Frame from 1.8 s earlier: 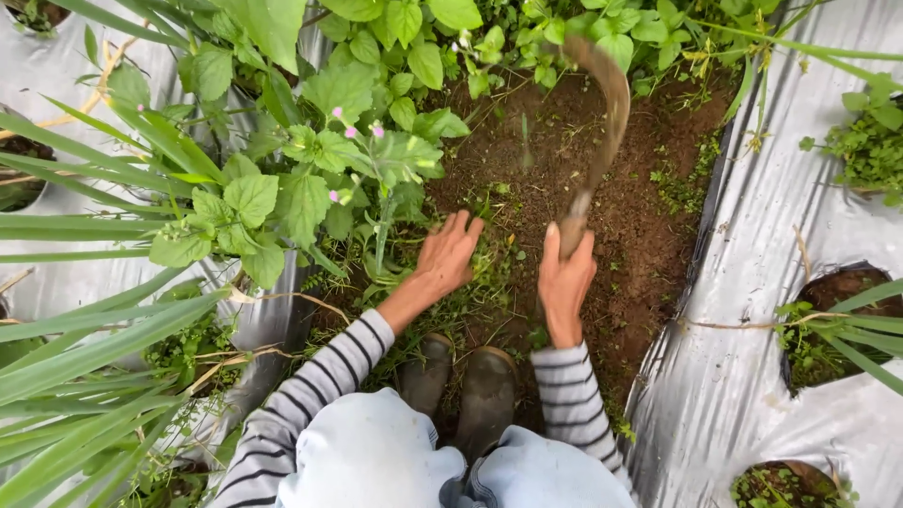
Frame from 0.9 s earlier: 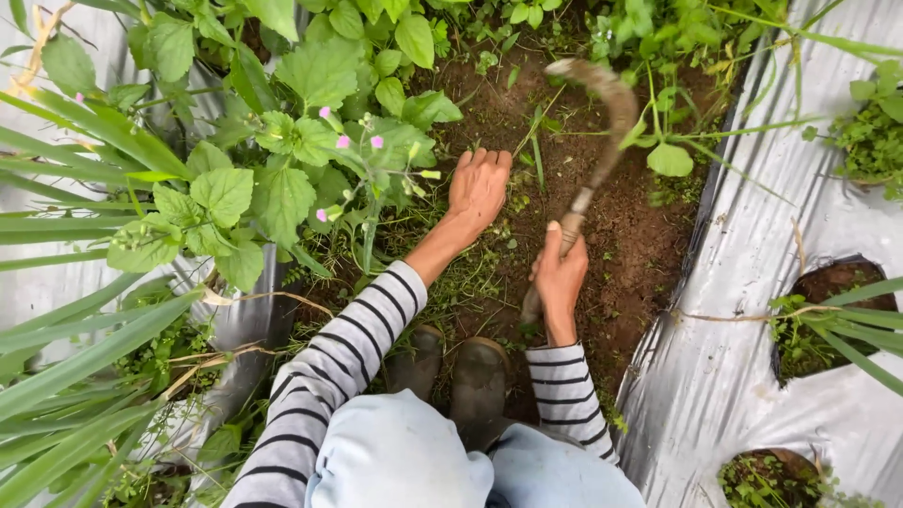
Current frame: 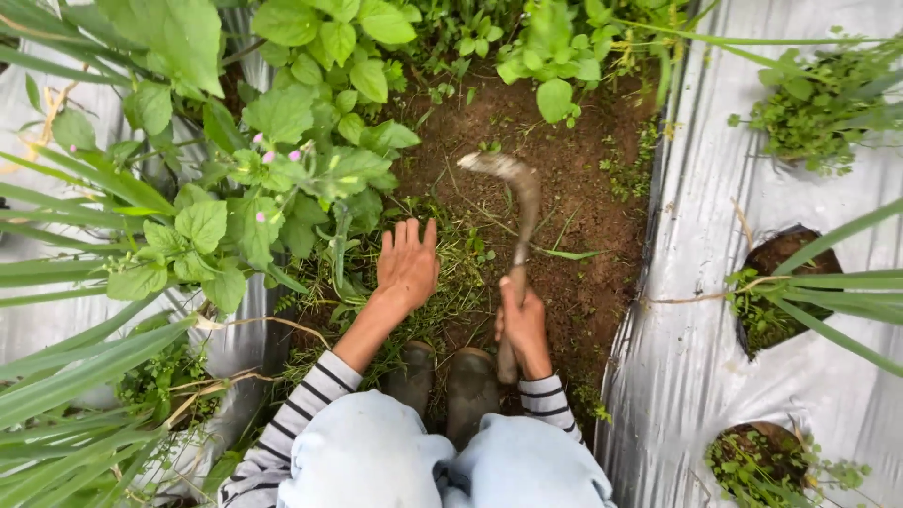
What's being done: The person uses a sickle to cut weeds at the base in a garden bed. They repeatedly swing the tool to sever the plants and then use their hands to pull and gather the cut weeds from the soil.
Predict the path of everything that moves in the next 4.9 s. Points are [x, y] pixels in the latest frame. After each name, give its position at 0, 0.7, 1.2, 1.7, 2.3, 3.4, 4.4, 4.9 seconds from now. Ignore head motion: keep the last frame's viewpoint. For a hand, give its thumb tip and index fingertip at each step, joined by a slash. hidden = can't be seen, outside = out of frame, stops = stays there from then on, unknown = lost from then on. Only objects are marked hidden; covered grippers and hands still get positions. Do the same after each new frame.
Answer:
curved sickle with wooden handle: [523, 243] [617, 252] [630, 262] [618, 293] [668, 103] [667, 160] [608, 163] [645, 133]
bunch of cut green weeds: [430, 275] [411, 275] [420, 223] stops
left hand: [427, 261]/[430, 226] [460, 279]/[452, 243] [519, 270]/[517, 241] [523, 255]/[523, 240] [519, 220]/[522, 215] [529, 46]/outside [527, 178]/[544, 146] [525, 197]/[536, 172]
right hand: [505, 279]/[501, 299] [570, 295]/[576, 299] [572, 309]/[580, 317] [562, 321]/[568, 329] [589, 142]/[601, 143] [593, 193]/[599, 201] [579, 181]/[573, 197] [592, 171]/[587, 180]

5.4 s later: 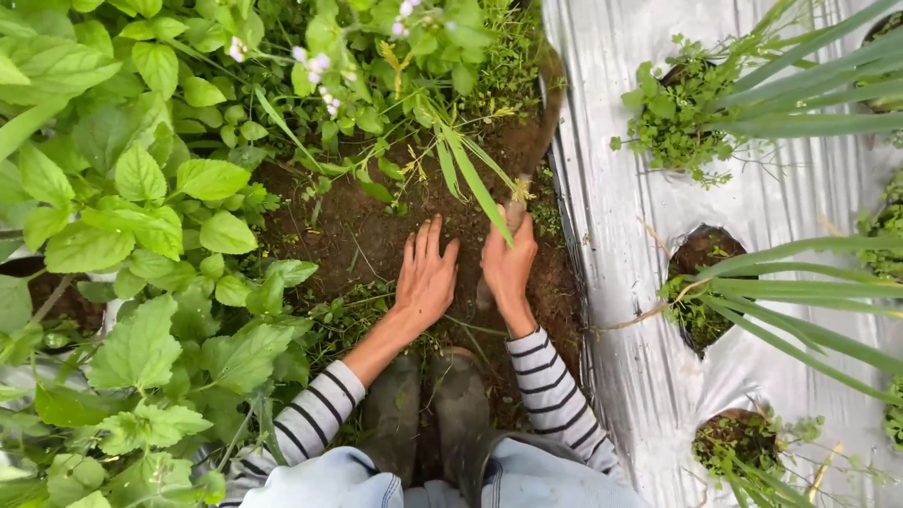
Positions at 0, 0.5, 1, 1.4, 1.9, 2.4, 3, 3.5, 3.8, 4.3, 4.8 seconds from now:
curved sickle with wooden handle: [533, 167] [440, 205] [493, 197] [499, 207] [508, 203] [504, 178] [484, 172] [485, 178] [486, 202] [489, 183] [488, 164]
left hand: [452, 271]/[453, 248] [445, 279]/[445, 250] [442, 279]/[447, 252] [438, 287]/[448, 255] [435, 289]/[447, 256] [431, 288]/[448, 253] [429, 286]/[445, 259] [430, 287]/[444, 258] [435, 287]/[451, 255] [431, 292]/[442, 252] [427, 283]/[434, 253]
right hand: [504, 218]/[495, 230] [426, 235]/[449, 234] [460, 252]/[472, 250] [481, 242]/[473, 257] [491, 252]/[481, 271] [488, 221]/[476, 242] [475, 211]/[465, 227] [475, 217]/[467, 244] [478, 236]/[471, 264] [480, 227]/[471, 255] [473, 199]/[462, 230]

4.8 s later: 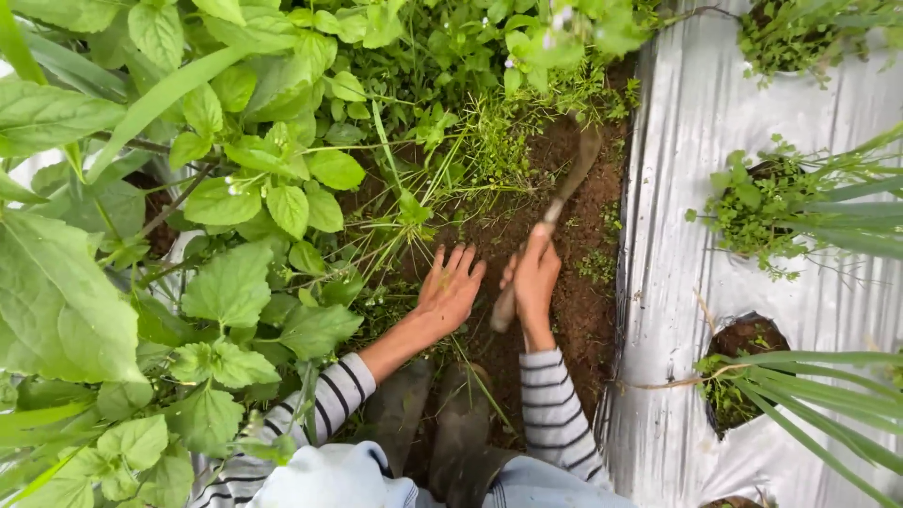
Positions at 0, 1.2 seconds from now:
curved sickle with wooden handle: [560, 200] [520, 225]
left hand: [465, 296]/[479, 270] [424, 182]/[434, 162]
right hand: [537, 229]/[516, 255] [508, 268]/[492, 288]

